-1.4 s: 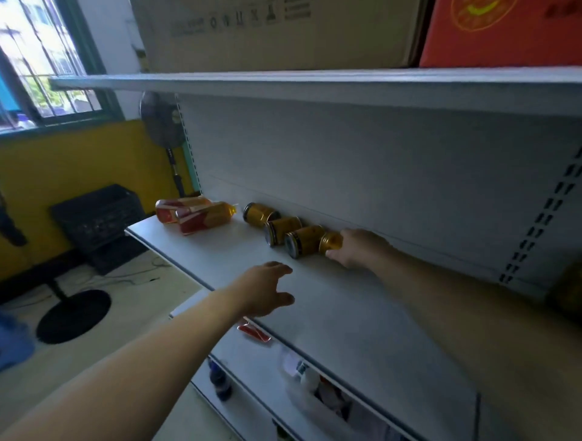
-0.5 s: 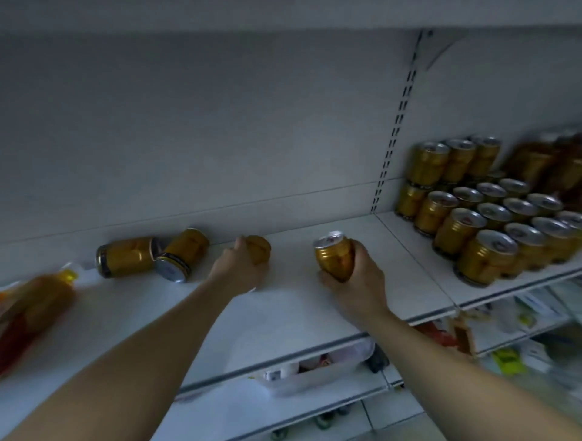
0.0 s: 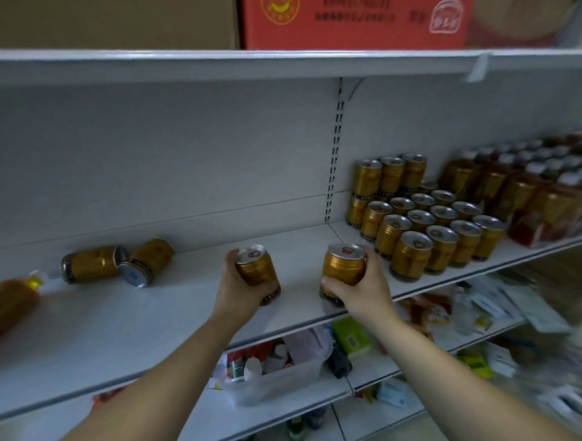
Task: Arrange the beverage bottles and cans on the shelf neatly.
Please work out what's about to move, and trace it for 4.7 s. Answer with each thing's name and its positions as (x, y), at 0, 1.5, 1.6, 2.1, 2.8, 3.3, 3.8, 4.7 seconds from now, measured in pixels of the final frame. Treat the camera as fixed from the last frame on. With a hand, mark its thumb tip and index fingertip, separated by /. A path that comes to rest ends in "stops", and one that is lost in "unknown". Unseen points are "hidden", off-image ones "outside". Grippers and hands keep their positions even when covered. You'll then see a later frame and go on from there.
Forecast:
gold drink can: (343, 271) (440, 168) stops
gold drink can: (257, 273) (379, 191) (379, 192) (385, 190) hidden hidden hidden hidden
gold drink can: (94, 264) (94, 264) (94, 264) (94, 264) (94, 264) (94, 264) (84, 267) (140, 305)
amber drink bottle with red and gold label: (13, 303) (13, 303) (13, 303) (13, 303) (13, 303) (13, 303) outside (7, 311)
left hand: (277, 286)/(244, 251) (399, 211)/(363, 190) (400, 216)/(365, 193) (396, 217)/(371, 201) (337, 232)/(304, 206) (134, 342)/(85, 317) (6, 332)/outside (17, 333)/outside
right hand: (322, 278)/(352, 245) (429, 173)/(436, 156) (426, 173)/(432, 153) (429, 173)/(434, 155) (336, 182)/(325, 156) (143, 269)/(137, 237) (80, 289)/(84, 240) (95, 314)/(128, 278)

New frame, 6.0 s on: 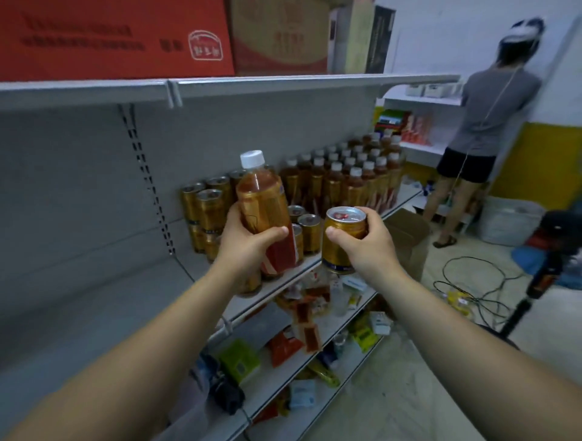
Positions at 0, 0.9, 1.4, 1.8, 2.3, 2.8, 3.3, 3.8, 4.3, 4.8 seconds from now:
gold drink can: (345, 238) (257, 196) (239, 200) stops
amber drink bottle with red and gold label: (266, 218) (219, 201) (227, 211) (272, 182) (313, 175) (304, 193) (305, 192) (303, 182) stops
left hand: (286, 225)/(256, 198) (244, 206)/(212, 193) (259, 209)/(218, 206) (289, 182)/(264, 171) (328, 175)/(313, 168) (319, 188)/(296, 183) (320, 189)/(297, 185) (263, 222)/(237, 205) (48, 402)/outside outside
right hand: (328, 224)/(347, 207) (246, 197)/(248, 184) (235, 205)/(232, 189) (294, 165)/(295, 161) (325, 158)/(319, 169) (327, 161)/(323, 166) (328, 160)/(325, 163) (248, 188)/(239, 173) (24, 320)/(25, 282) outside

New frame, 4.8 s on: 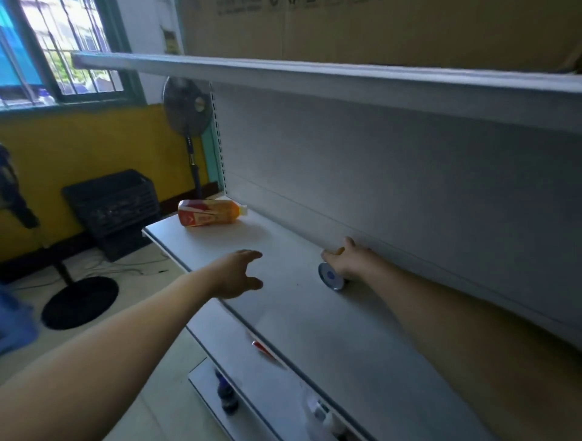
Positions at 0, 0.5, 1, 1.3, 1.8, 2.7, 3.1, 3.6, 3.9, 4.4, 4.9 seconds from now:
gold drink can: (337, 271) (314, 262) (322, 287) (380, 345) hidden outside outside outside stops
amber drink bottle with red and gold label: (209, 213) (213, 210) (225, 239) (297, 258) outside outside outside hidden hidden outside hidden
left hand: (263, 282)/(261, 250) (211, 223)/(215, 190) (227, 240)/(223, 236) (288, 268)/(293, 251) unknown
right hand: (318, 251)/(347, 238) (291, 269)/(320, 245) (287, 282)/(334, 268) (343, 329)/(400, 309) unknown

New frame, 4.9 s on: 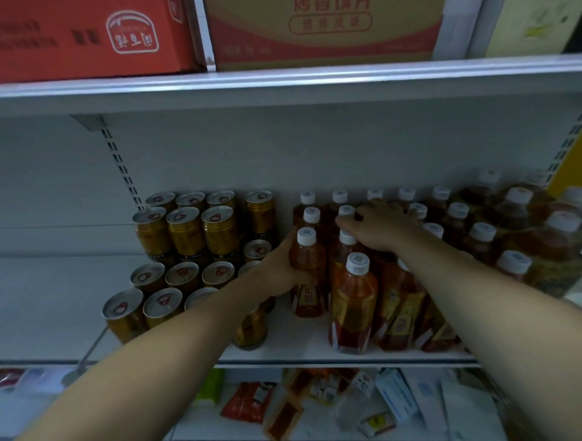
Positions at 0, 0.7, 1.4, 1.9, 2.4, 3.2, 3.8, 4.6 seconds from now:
amber drink bottle with red and gold label: (308, 274) (309, 272) (329, 262) (329, 262) (329, 262) (329, 262) (329, 262) (307, 273)
left hand: (316, 285)/(317, 233) (318, 289)/(305, 222) (161, 212)/(148, 200) (163, 231)/(155, 202) (165, 244)/(138, 218) (156, 314)/(144, 265) (170, 288)/(172, 239) (328, 240)/(282, 215)
right hand: (337, 218)/(354, 212) (328, 225)/(343, 202) (213, 206)/(255, 192) (218, 208)/(255, 193) (214, 209)/(256, 194) (205, 285)/(243, 254) (212, 245)/(246, 209) (391, 231)/(410, 210)

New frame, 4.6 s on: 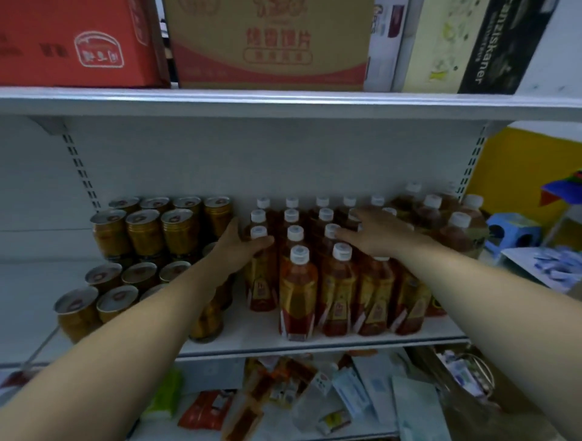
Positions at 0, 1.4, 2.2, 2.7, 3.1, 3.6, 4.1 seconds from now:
amber drink bottle with red and gold label: (261, 270) (263, 267) (266, 251) stops
left hand: (275, 235)/(238, 216) (284, 242)/(264, 223) (375, 253)/(339, 218) (413, 271)/(387, 227) (475, 261)/(444, 217) (456, 263)/(432, 230) (444, 240)/(422, 229)
right hand: (328, 227)/(348, 212) (329, 218)/(337, 209) (402, 204)/(408, 211) (427, 210)/(418, 214) (456, 215)/(459, 188) (454, 226)/(460, 197) (451, 194)/(440, 180)

